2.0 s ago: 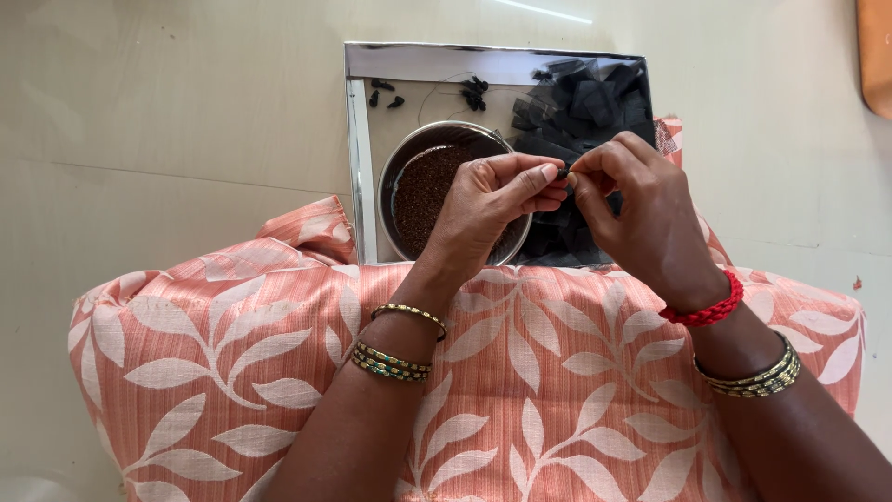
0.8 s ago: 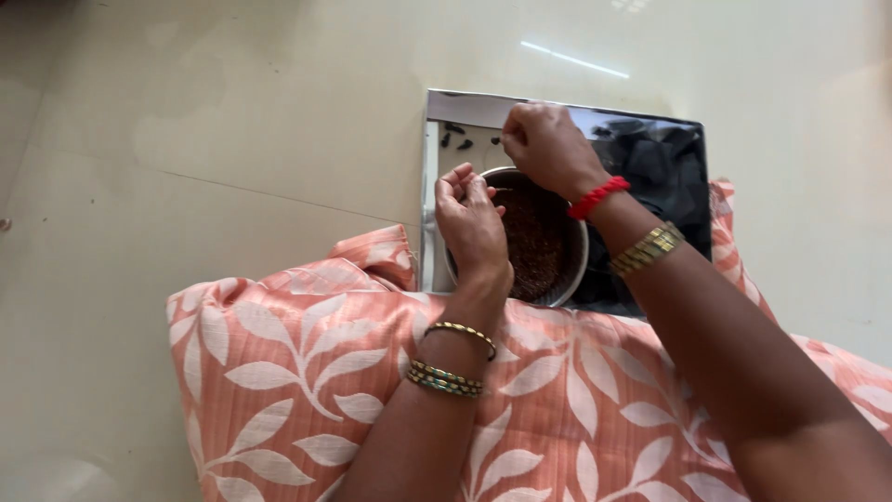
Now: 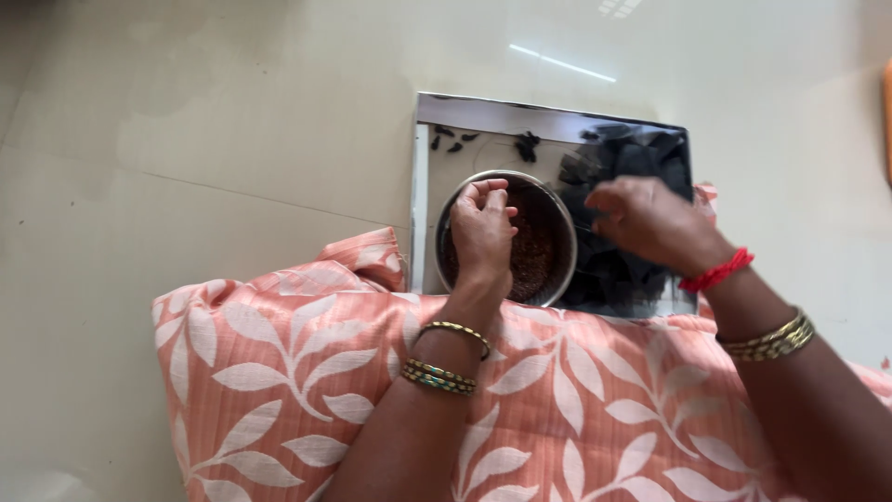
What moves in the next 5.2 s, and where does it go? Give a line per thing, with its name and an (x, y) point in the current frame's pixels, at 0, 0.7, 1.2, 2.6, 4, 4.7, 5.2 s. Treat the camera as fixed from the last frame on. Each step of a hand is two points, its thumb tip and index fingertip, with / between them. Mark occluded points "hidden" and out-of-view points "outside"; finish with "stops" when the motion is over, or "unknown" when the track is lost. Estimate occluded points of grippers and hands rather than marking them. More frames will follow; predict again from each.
small black cloth piece: hidden hidden hidden (509, 192) (532, 223) (533, 224) (512, 206)
left hand: (498, 189)/(506, 186) (506, 205)/(516, 201) (521, 212)/(530, 208) (494, 173)/(500, 183) (522, 221)/(539, 215) (523, 216)/(539, 209) (498, 201)/(512, 195)
right hand: (595, 225)/(591, 204) (578, 219)/(586, 212) (567, 240)/(572, 202) (540, 221)/(532, 201) (542, 223)/(544, 217) (549, 217)/(544, 204) (538, 241)/(535, 234)

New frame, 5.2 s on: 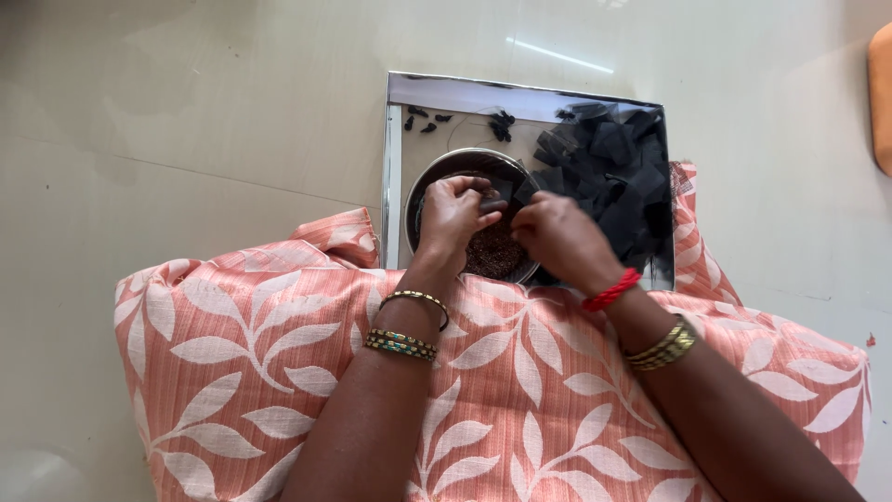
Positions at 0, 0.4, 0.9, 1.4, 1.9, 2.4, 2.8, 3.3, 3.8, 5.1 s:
small black cloth piece: (493, 197) (489, 191) (507, 207) (513, 202) (518, 208) (514, 204) (514, 207) (512, 202) (518, 186) (530, 182)
left hand: (479, 191)/(493, 185) (470, 184)/(484, 179) (498, 199)/(514, 196) (500, 193)/(516, 190) (506, 202)/(511, 196) (503, 202)/(508, 199) (502, 204)/(509, 201) (499, 202)/(503, 199) (495, 179)/(515, 180) (526, 186)/(525, 185)
right hand: (517, 231)/(515, 224) (499, 240)/(504, 240) (518, 198)/(515, 189) (526, 195)/(521, 187) (527, 197)/(521, 193) (519, 196)/(510, 189) (517, 198)/(509, 199) (512, 216)/(506, 197) (542, 181)/(527, 176) (548, 181)/(533, 181)

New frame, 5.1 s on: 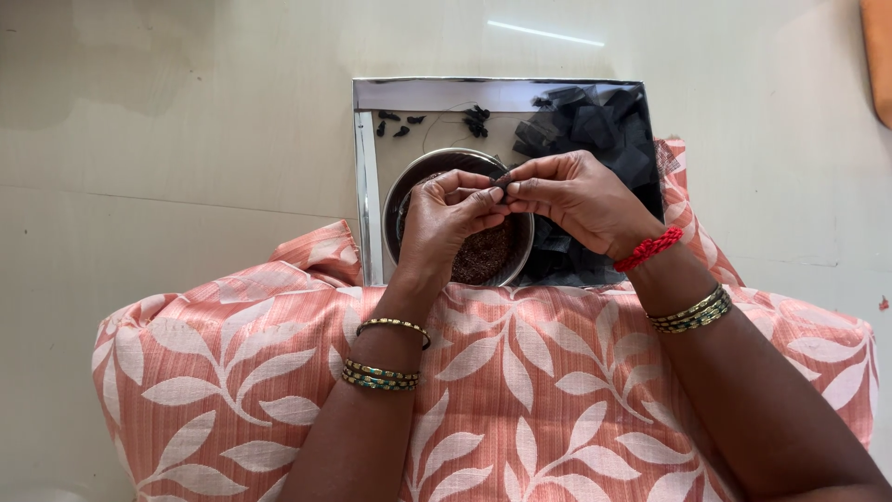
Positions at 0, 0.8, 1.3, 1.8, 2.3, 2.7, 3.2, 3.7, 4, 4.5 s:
small black cloth piece: (502, 183) (500, 190) (517, 189) (515, 186) (509, 183) (518, 196) (524, 200) (522, 192) stops
left hand: (497, 188)/(498, 186) (497, 191)/(498, 193) (513, 196)/(517, 191) (513, 194)/(516, 186) (499, 185)/(502, 184) (504, 195)/(509, 196) (511, 201)/(514, 198) (514, 197)/(516, 192) (521, 195)/(519, 194) (505, 187)/(508, 188)
right hand: (519, 181)/(505, 181) (501, 199)/(491, 189) (524, 185)/(520, 190) (522, 179)/(519, 187) (518, 198)/(504, 185) (527, 213)/(497, 178) (526, 215)/(509, 194) (532, 190)/(524, 190) (533, 183)/(526, 183) (524, 205)/(508, 179)

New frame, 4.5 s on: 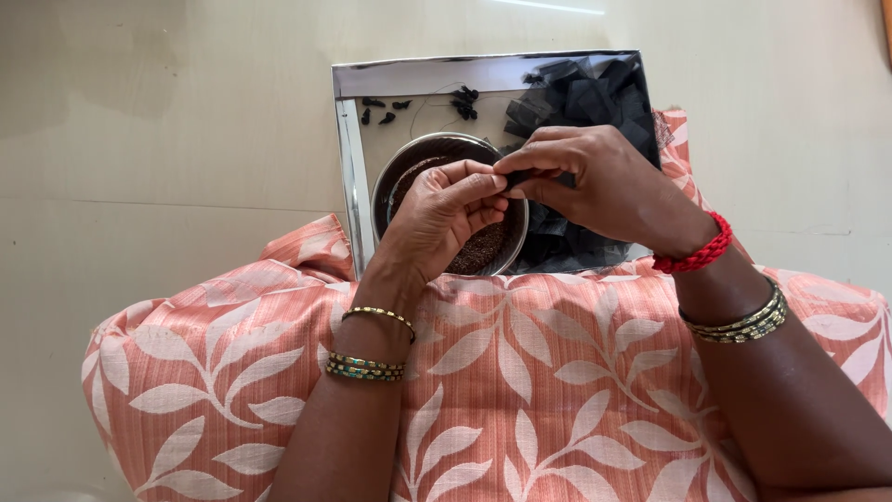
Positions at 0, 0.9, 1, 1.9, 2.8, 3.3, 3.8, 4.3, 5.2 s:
small black cloth piece: (511, 179) (523, 172) (523, 170) (525, 173) (504, 173) (526, 164) (499, 162) (523, 169) (501, 176)
left hand: (494, 176)/(498, 176) (524, 185)/(517, 177) (524, 183)/(516, 172) (514, 179)/(516, 174) (491, 168)/(490, 171) (522, 173)/(515, 169) (481, 158)/(483, 156) (521, 173)/(518, 169) (499, 176)/(495, 161)
right hand: (512, 194)/(495, 168) (530, 162)/(529, 172) (530, 160)/(533, 172) (528, 171)/(533, 161) (513, 183)/(498, 160) (531, 159)/(537, 177) (504, 188)/(500, 140) (530, 156)/(530, 170) (512, 188)/(501, 173)

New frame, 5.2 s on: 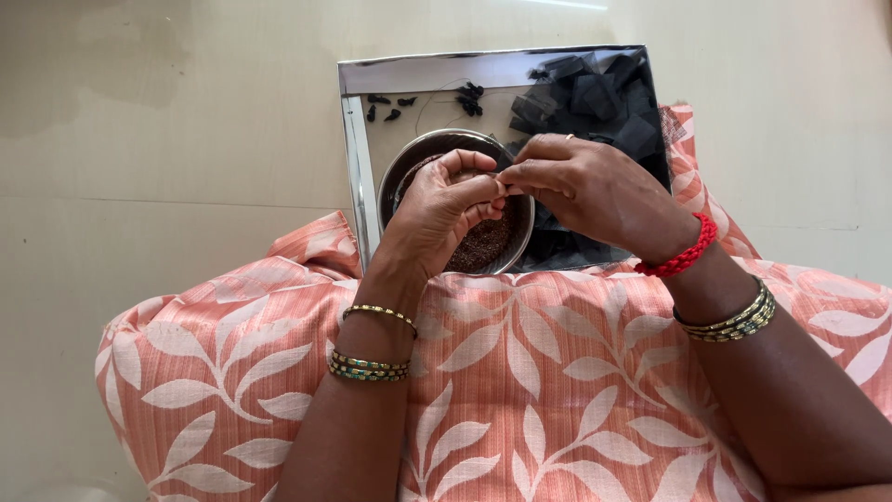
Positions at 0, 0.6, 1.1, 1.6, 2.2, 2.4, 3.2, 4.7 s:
small black cloth piece: (500, 181) (510, 161) (506, 160) (504, 158) (510, 158) (517, 163) (501, 168) (362, 131)
left hand: (498, 181)/(494, 166) (496, 162)/(501, 152) (492, 160)/(499, 152) (491, 158)/(502, 149) (507, 167)/(512, 149) (514, 170)/(515, 161) (490, 162)/(499, 168) (458, 171)/(461, 167)
right hand: (511, 194)/(501, 179) (524, 163)/(528, 155) (517, 161)/(521, 157) (517, 161)/(520, 157) (519, 161)/(524, 155) (523, 163)/(522, 167) (511, 175)/(505, 160) (487, 151)/(480, 141)

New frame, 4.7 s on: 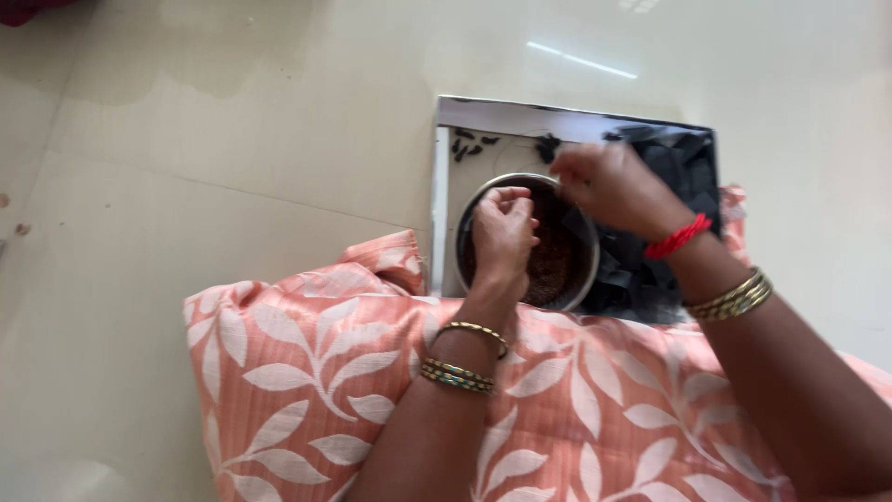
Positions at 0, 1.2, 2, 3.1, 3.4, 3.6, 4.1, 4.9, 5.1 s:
small black cloth piece: hidden (547, 200) (531, 209) (545, 225) stops
left hand: (529, 198)/(531, 194) (543, 191)/(541, 190) (519, 203)/(523, 200) (537, 216)/(553, 215) (536, 214)/(553, 215) (536, 215)/(554, 213) (537, 214)/(555, 211) (543, 212)/(554, 212) (544, 213)/(552, 212)
right hand: (561, 183)/(555, 173) (571, 218)/(565, 210) (537, 267)/(544, 266) (561, 224)/(553, 209) (561, 225)/(554, 214) (575, 218)/(562, 205) (579, 212)/(569, 201) (564, 219)/(559, 215) (565, 218)/(561, 212)

